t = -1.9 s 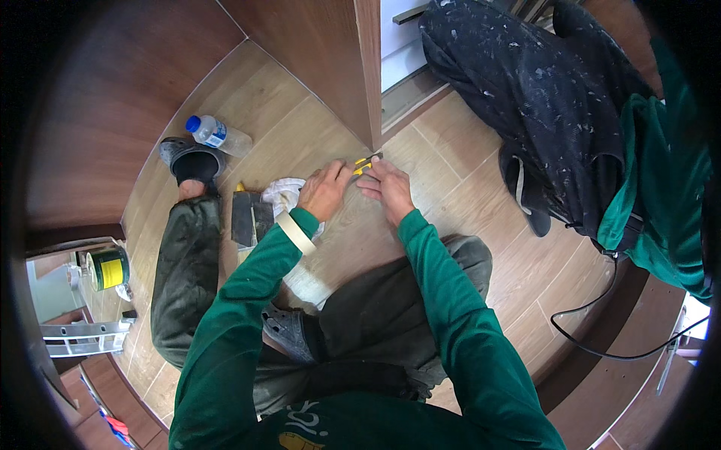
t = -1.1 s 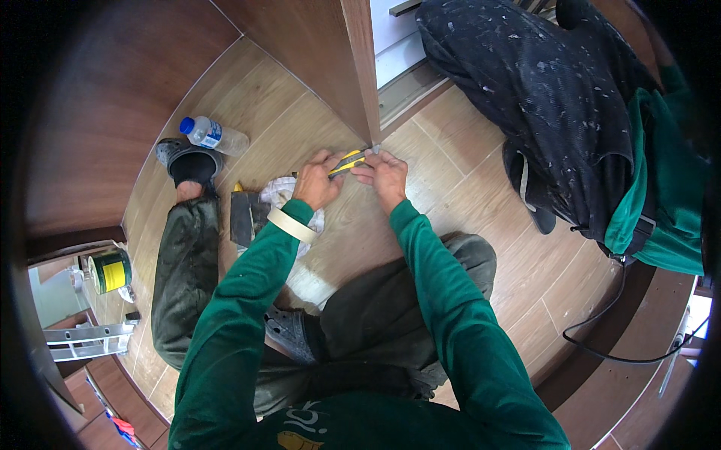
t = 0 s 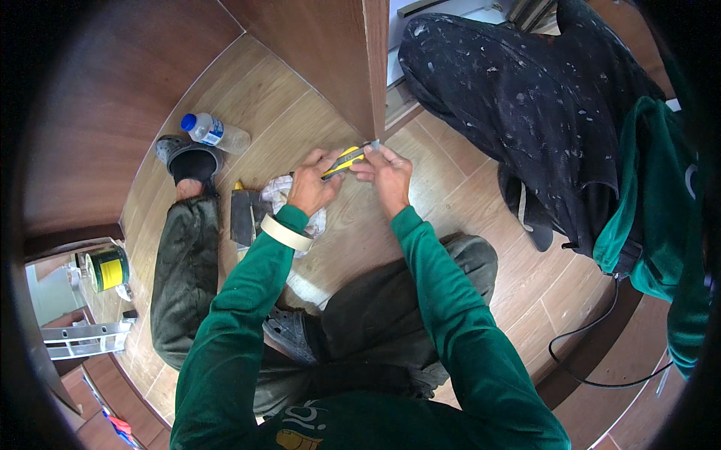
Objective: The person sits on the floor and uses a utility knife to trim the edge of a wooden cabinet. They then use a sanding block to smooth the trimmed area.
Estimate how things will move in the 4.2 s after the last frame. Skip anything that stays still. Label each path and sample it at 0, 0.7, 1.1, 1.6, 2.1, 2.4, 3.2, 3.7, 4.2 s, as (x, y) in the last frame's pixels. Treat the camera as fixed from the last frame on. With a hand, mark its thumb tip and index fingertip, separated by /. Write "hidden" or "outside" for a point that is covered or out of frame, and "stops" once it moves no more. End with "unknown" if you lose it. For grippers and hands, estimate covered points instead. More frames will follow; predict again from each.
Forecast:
yellow and black utility knife: (344, 161) (318, 185) (330, 178) (348, 160) (345, 156) (345, 160) (342, 160) (335, 150) (337, 154)
left hand: (338, 176)/(342, 154) (313, 203)/(309, 179) (327, 195)/(325, 172) (342, 176)/(342, 152) (340, 173)/(340, 148) (341, 175)/(341, 152) (338, 174)/(337, 149) (331, 167)/(331, 139) (333, 170)/(335, 144)
right hand: (369, 148)/(363, 149) (368, 157)/(376, 142) (381, 159)/(374, 153) (370, 149)/(363, 151) (371, 143)/(363, 144) (369, 148)/(362, 150) (368, 146)/(360, 148) (365, 132)/(355, 136) (366, 140)/(357, 145)

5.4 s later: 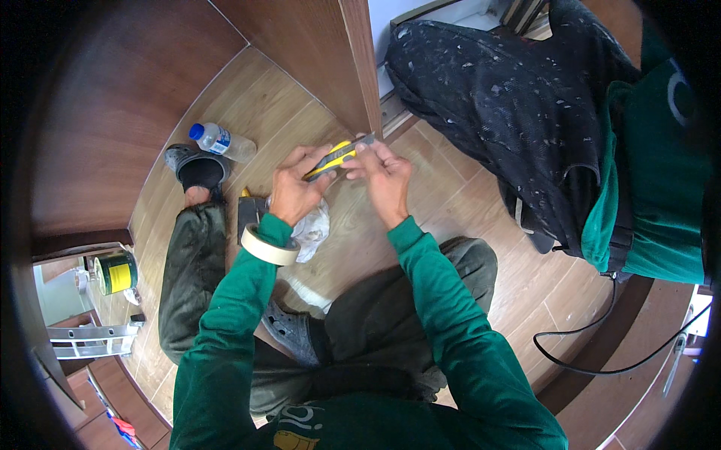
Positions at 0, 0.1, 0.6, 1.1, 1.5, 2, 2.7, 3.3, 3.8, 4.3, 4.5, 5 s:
yellow and black utility knife: (333, 159) (325, 175) (263, 287) (264, 290) (269, 288) (268, 289) (271, 286) (287, 278) (289, 265) (304, 189) (283, 181) (342, 152)
left hand: (330, 176)/(329, 148) (319, 190)/(317, 165) (272, 300)/(255, 280) (275, 302)/(257, 281) (279, 299)/(263, 279) (280, 300)/(264, 279) (283, 300)/(267, 279) (297, 294)/(282, 271) (300, 281)/(284, 257) (312, 211)/(295, 180) (294, 203)/(275, 174) (338, 167)/(342, 141)
right hand: (361, 144)/(354, 141) (358, 160)/(352, 152) (374, 151)/(385, 147) (385, 131)/(393, 137) (395, 208)/(402, 200) (380, 148)/(397, 147) (383, 151)/(392, 151) (383, 138)/(395, 137) (345, 171)/(379, 135) (365, 158)/(382, 127) (347, 164)/(366, 124) (383, 147)/(371, 147)

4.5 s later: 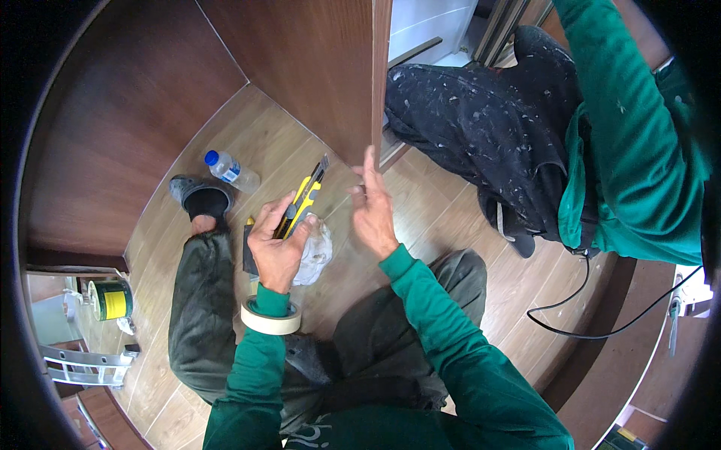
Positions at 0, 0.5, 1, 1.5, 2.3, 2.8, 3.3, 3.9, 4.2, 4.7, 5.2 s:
yellow and black utility knife: (301, 200) (346, 179) (343, 174) (339, 179) (339, 174) (334, 170) (333, 168) (334, 173) (331, 163) (317, 182) (294, 283)
left hand: (310, 220)/(293, 194) (343, 193)/(346, 169) (338, 188)/(342, 164) (335, 193)/(338, 170) (336, 189)/(338, 164) (332, 188)/(332, 161) (330, 183)/(333, 157) (331, 188)/(334, 163) (329, 179)/(331, 152) (317, 200)/(315, 170) (300, 301)/(289, 278)
right hand: (353, 188)/(368, 153) (382, 173)/(370, 175) (377, 166)/(366, 169) (373, 170)/(362, 172) (374, 164)/(362, 168) (374, 159)/(359, 162) (371, 159)/(358, 162) (374, 162)/(360, 165) (373, 153)/(358, 157) (376, 172)/(363, 171) (397, 119)/(390, 134)

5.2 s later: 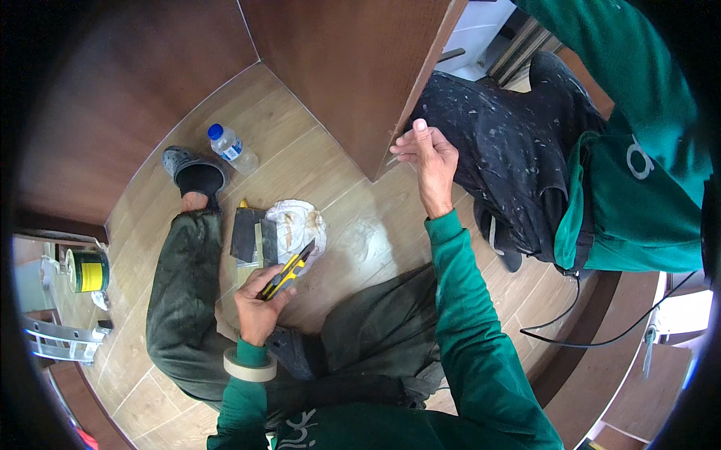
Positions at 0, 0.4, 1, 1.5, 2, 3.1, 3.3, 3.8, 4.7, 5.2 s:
yellow and black utility knife: (286, 273) (292, 275) (287, 279) (295, 275) (292, 278) (326, 202) (338, 200) (346, 192) (348, 192) (347, 185)
left hand: (291, 293)/(282, 268) (298, 293)/(289, 270) (294, 296)/(284, 274) (300, 292)/(291, 271) (294, 295)/(287, 272) (319, 215)/(320, 195) (330, 208)/(334, 192) (339, 198)/(347, 185) (342, 201)/(347, 185) (343, 195)/(349, 179)
right hand: (417, 122)/(405, 135) (393, 161)/(398, 162) (396, 168)/(399, 166) (393, 140)/(404, 141) (395, 151)/(400, 156) (373, 207)/(371, 198) (374, 205)/(366, 202) (373, 193)/(365, 194) (376, 192)/(367, 193) (377, 186)/(367, 188)

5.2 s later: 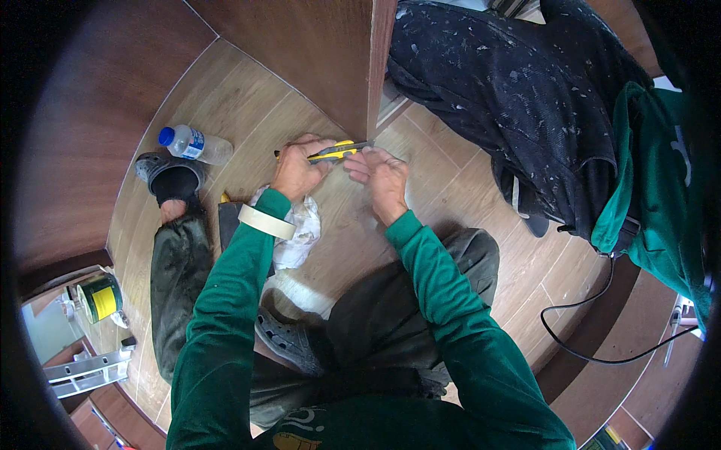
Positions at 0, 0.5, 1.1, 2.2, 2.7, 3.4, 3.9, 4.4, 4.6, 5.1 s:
yellow and black utility knife: (331, 151) (333, 157) (327, 147) (304, 178) (248, 310) (260, 312) (324, 258) (437, 141) (430, 130) (432, 164)
left hand: (328, 163)/(332, 143) (329, 171)/(332, 149) (320, 161)/(326, 137) (291, 197)/(292, 169) (258, 324)/(241, 306) (272, 323)/(254, 304) (334, 286)/(310, 257) (365, 144)/(372, 121) (378, 114)/(392, 109) (339, 164)/(346, 164)
right hand: (367, 147)/(356, 150) (366, 152)/(356, 153) (366, 142)/(354, 143) (374, 161)/(366, 159) (368, 136)/(378, 139) (386, 77)/(395, 75) (327, 280)/(323, 236) (445, 170)/(436, 107) (444, 156)/(425, 99) (450, 184)/(430, 133)

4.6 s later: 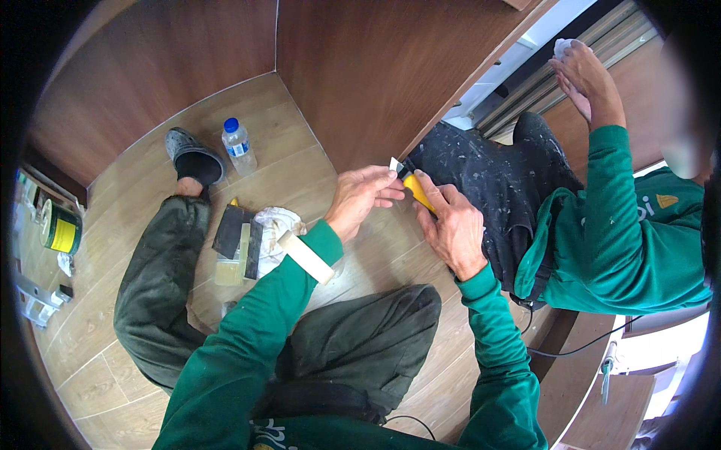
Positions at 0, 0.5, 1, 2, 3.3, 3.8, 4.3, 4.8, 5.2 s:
yellow and black utility knife: (419, 191) (416, 210) (424, 183) (412, 206) (427, 194) (425, 195) (431, 192) (413, 201) (428, 195)
left hand: (394, 173)/(398, 174) (356, 197)/(355, 201) (398, 162)/(404, 171) (387, 187)/(391, 193) (398, 169)/(404, 177) (396, 171)/(403, 182) (402, 166)/(408, 176) (388, 178)/(393, 189) (401, 169)/(407, 179)
right hand: (423, 208)/(423, 172) (423, 225)/(420, 191) (428, 200)/(428, 166) (417, 222)/(418, 191) (432, 210)/(430, 179) (429, 208)/(428, 180) (433, 207)/(433, 179) (419, 214)/(417, 186) (429, 210)/(431, 181)

